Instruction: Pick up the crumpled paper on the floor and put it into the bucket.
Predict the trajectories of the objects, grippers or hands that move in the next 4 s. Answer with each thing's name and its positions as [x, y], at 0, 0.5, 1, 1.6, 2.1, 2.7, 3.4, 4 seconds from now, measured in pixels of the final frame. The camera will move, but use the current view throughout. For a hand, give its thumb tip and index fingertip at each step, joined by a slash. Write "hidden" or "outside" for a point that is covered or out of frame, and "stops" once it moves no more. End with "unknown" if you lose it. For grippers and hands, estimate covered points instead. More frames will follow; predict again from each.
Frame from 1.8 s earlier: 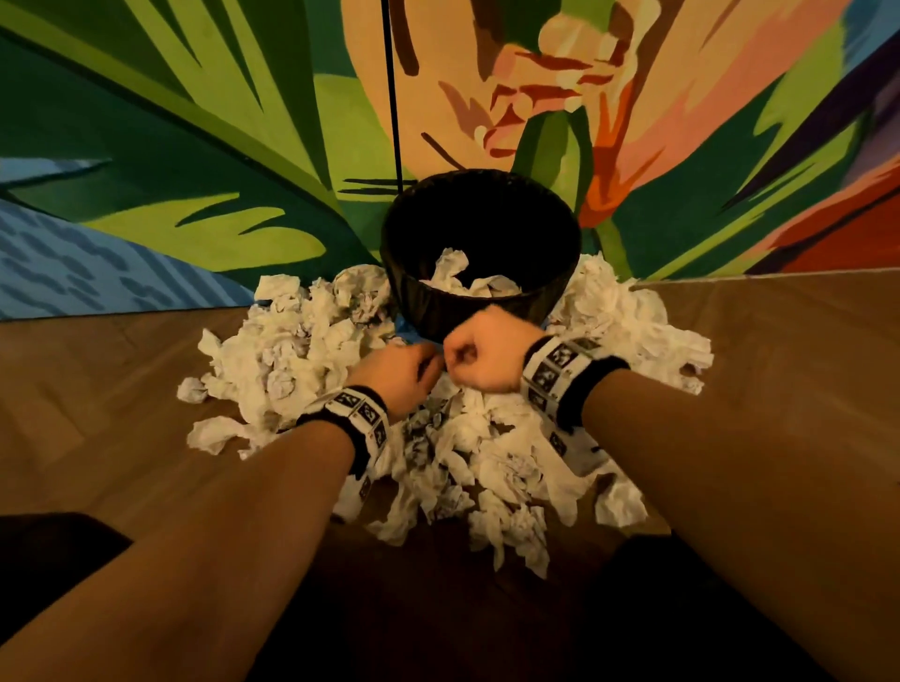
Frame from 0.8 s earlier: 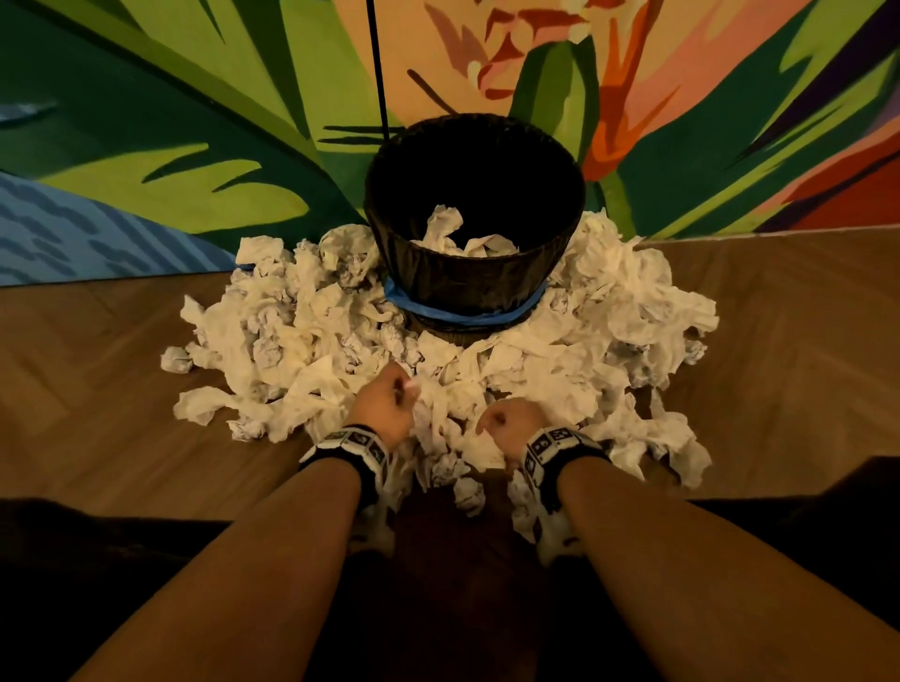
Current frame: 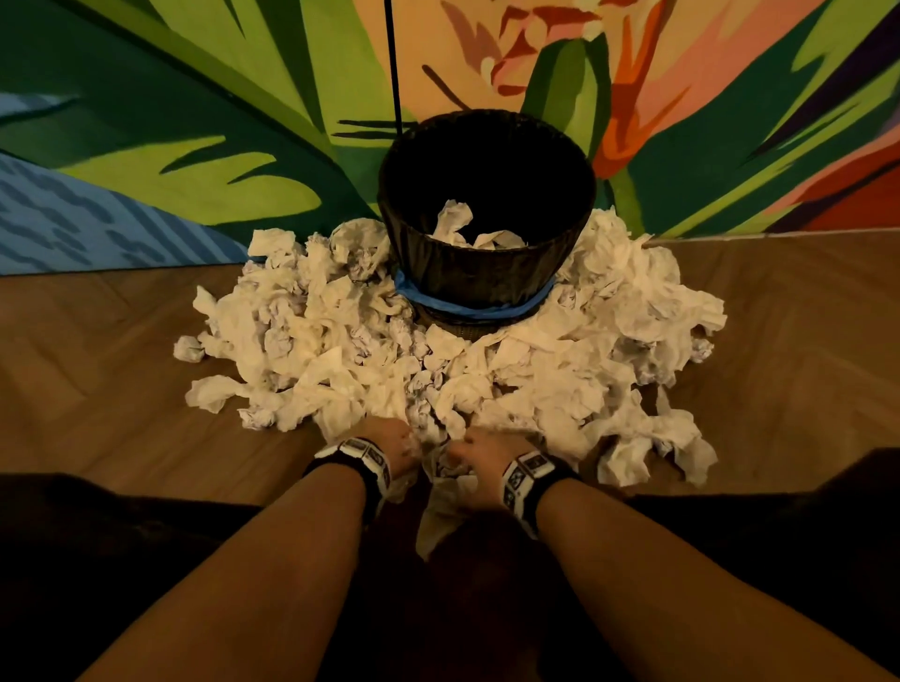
crumpled white paper bunch: [409, 471] [419, 465] [424, 438] [357, 208] [430, 98] [469, 174] hidden hidden
crumpled white paper bunch: [443, 506] [449, 519] [486, 464] [463, 254] [540, 139] [507, 178] hidden hidden
crumpled white paper wad: hidden hidden hidden [548, 504] [548, 504] [548, 504] [548, 504] [533, 485]
left hand: [421, 448]/[404, 447] [413, 484]/[402, 472] [412, 424]/[434, 427] [339, 182]/[335, 181] [413, 104]/[440, 96] [451, 160]/[471, 124] [515, 307]/[517, 319] [452, 459]/[452, 430]
right hand: [449, 495]/[452, 459] [465, 491]/[464, 481] [484, 427]/[483, 443] [446, 275]/[451, 263] [534, 153]/[541, 133] [511, 189]/[527, 128] [540, 338]/[551, 352] [527, 488]/[523, 462]

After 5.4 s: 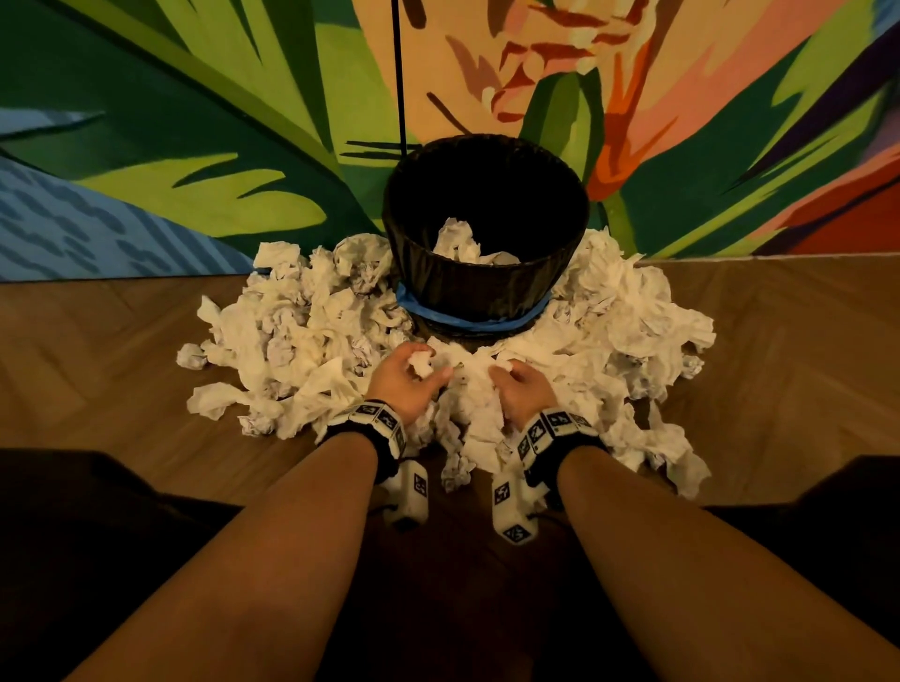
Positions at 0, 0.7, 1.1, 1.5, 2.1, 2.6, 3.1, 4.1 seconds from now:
crumpled white paper wad: [426, 366] [437, 392] [443, 406] [449, 420] [415, 155] [457, 185] hidden hidden
crumpled white paper wad: [502, 368] [516, 386] [524, 397] [559, 361] [598, 189] [532, 170] hidden hidden
left hand: [445, 369]/[434, 352] [454, 438]/[448, 442] [458, 487]/[463, 460] [463, 427]/[451, 418] [407, 158]/[416, 163] [457, 203]/[455, 147] [394, 159]/[397, 164] [441, 418]/[455, 386]
right hand: [488, 366]/[497, 366] [499, 395]/[505, 415] [503, 421]/[509, 408] [539, 367]/[537, 360] [593, 164]/[595, 162] [519, 187]/[532, 140] [628, 179]/[627, 168] [513, 476]/[502, 443]

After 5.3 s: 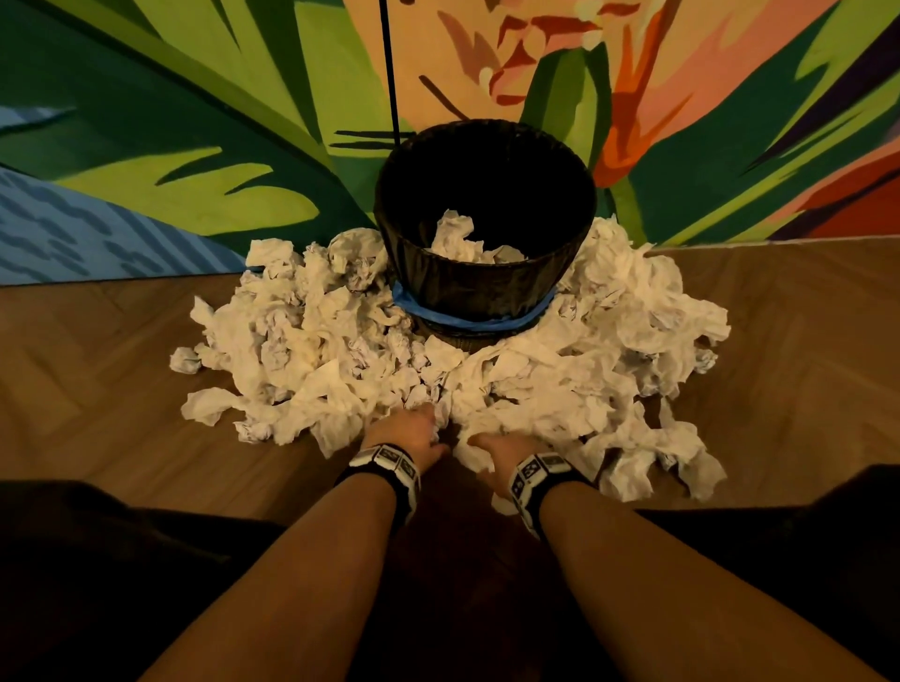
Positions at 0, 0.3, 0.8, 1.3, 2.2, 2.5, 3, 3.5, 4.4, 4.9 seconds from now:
crumpled printed paper ball: hidden [432, 419] [426, 409] [447, 402] [417, 397] [394, 351] [416, 271] [442, 172] hidden hidden
crumpled white tissue: [481, 439] [481, 443] [483, 435] [490, 401] [476, 361] [472, 360] [485, 131] [519, 145] hidden hidden
small crumpled paper wad: hidden hidden hidden [500, 489] [500, 489] [500, 489] [500, 489] [500, 489] [500, 489] [489, 473]
left hand: [445, 443]/[427, 417] [436, 440]/[434, 425] [436, 418]/[424, 410] [475, 405]/[462, 408] [425, 402]/[424, 398] [396, 351]/[397, 338] [351, 146]/[368, 133] [446, 177]/[440, 138] [335, 247]/[336, 260] [448, 430]/[446, 409]
right hand: [481, 469]/[471, 438] [491, 468]/[482, 460] [498, 422]/[497, 419] [495, 371]/[490, 373] [526, 318]/[517, 327] [489, 345]/[486, 337] [461, 146]/[454, 126] [531, 172]/[513, 128] [617, 299]/[605, 314] [486, 487]/[480, 471]

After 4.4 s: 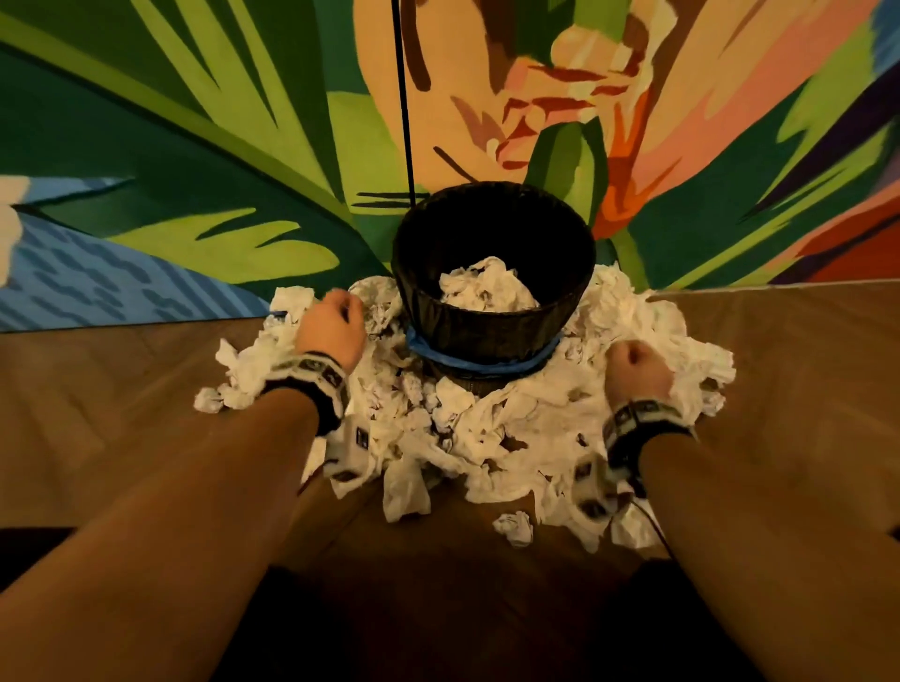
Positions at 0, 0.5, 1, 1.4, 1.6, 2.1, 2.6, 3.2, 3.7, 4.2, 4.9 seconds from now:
crumpled white paper scrap: hidden [467, 473] [468, 472] [455, 528] [455, 528] [456, 546] [458, 472] [364, 206] [456, 244] hidden hidden
small crumpled paper wad: [513, 527] [499, 515] [494, 516] [490, 516] [485, 500] [502, 477] [520, 453] [677, 259] [517, 231] hidden hidden
left hand: [354, 296]/[355, 308] [458, 471]/[457, 450] [450, 446]/[449, 450] [395, 413]/[398, 419] [413, 449]/[421, 431] [455, 537]/[462, 499] [459, 485]/[471, 461] [389, 215]/[366, 188] [436, 251]/[444, 187] [446, 241]/[449, 185] [381, 410]/[386, 411]
right hand: [620, 344]/[609, 357] [496, 530]/[491, 513] [491, 496]/[495, 490] [494, 510]/[493, 495] [480, 502]/[493, 499] [504, 471]/[500, 458] [509, 443]/[536, 423] [650, 263]/[662, 252] [508, 232]/[527, 197] [543, 222]/[538, 208] [527, 414]/[531, 404]

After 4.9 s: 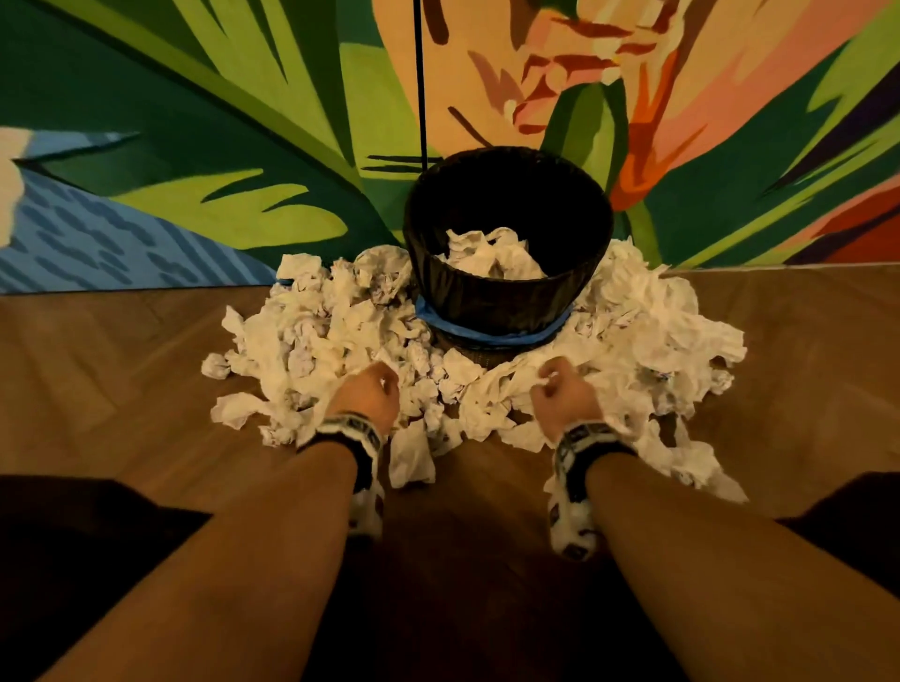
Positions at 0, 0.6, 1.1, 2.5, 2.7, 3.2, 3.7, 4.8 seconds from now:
crumpled white paper piece: [411, 456] [424, 454] [426, 467] [423, 432] [417, 421] [388, 342] [403, 90] hidden
large crumpled white tissue: [485, 404] [480, 409] [490, 416] [494, 411] [499, 428] [542, 401] [679, 186] [528, 250]
left hand: [389, 378]/[394, 380] [419, 431]/[409, 431] [418, 447]/[406, 447] [433, 435]/[432, 426] [435, 408]/[412, 417] [411, 318]/[385, 324] [394, 110]/[404, 63] [411, 182]/[421, 165]
right hand: [536, 386]/[540, 376] [489, 429]/[484, 417] [514, 401]/[518, 414] [488, 418]/[498, 403] [508, 401]/[518, 403] [546, 376]/[559, 386] [694, 198]/[736, 155] [666, 197]/[674, 166]

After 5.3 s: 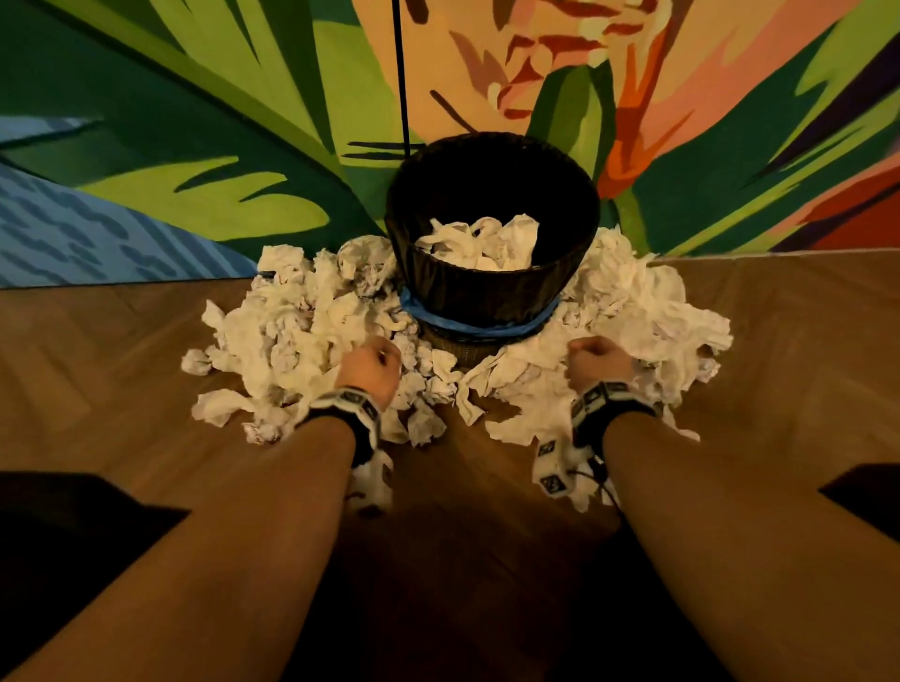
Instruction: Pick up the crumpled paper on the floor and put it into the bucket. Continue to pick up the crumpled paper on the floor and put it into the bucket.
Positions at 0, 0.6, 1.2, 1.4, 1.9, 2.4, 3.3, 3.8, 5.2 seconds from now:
crumpled white paper bunch: [425, 423] [426, 416] [435, 423] [428, 414] [424, 417] [419, 407] [442, 313] [412, 128] hidden
crumpled white tissue bunch: [512, 429] [501, 439] [496, 426] [486, 422] [468, 411] [488, 389] [489, 281] [568, 108] hidden
left hand: [391, 351]/[397, 354] [422, 453]/[425, 426] [428, 435]/[439, 404] [427, 442]/[436, 424] [432, 452]/[435, 448] [422, 426]/[429, 422] [460, 308]/[464, 307] [419, 133]/[434, 123] [345, 331]/[346, 314]
right hand: [575, 350]/[565, 344] [498, 456]/[496, 427] [499, 437]/[480, 421] [481, 422]/[469, 412] [461, 415]/[473, 412] [494, 386]/[494, 416] [467, 270]/[475, 272] [547, 97]/[552, 97] [385, 369]/[387, 371]

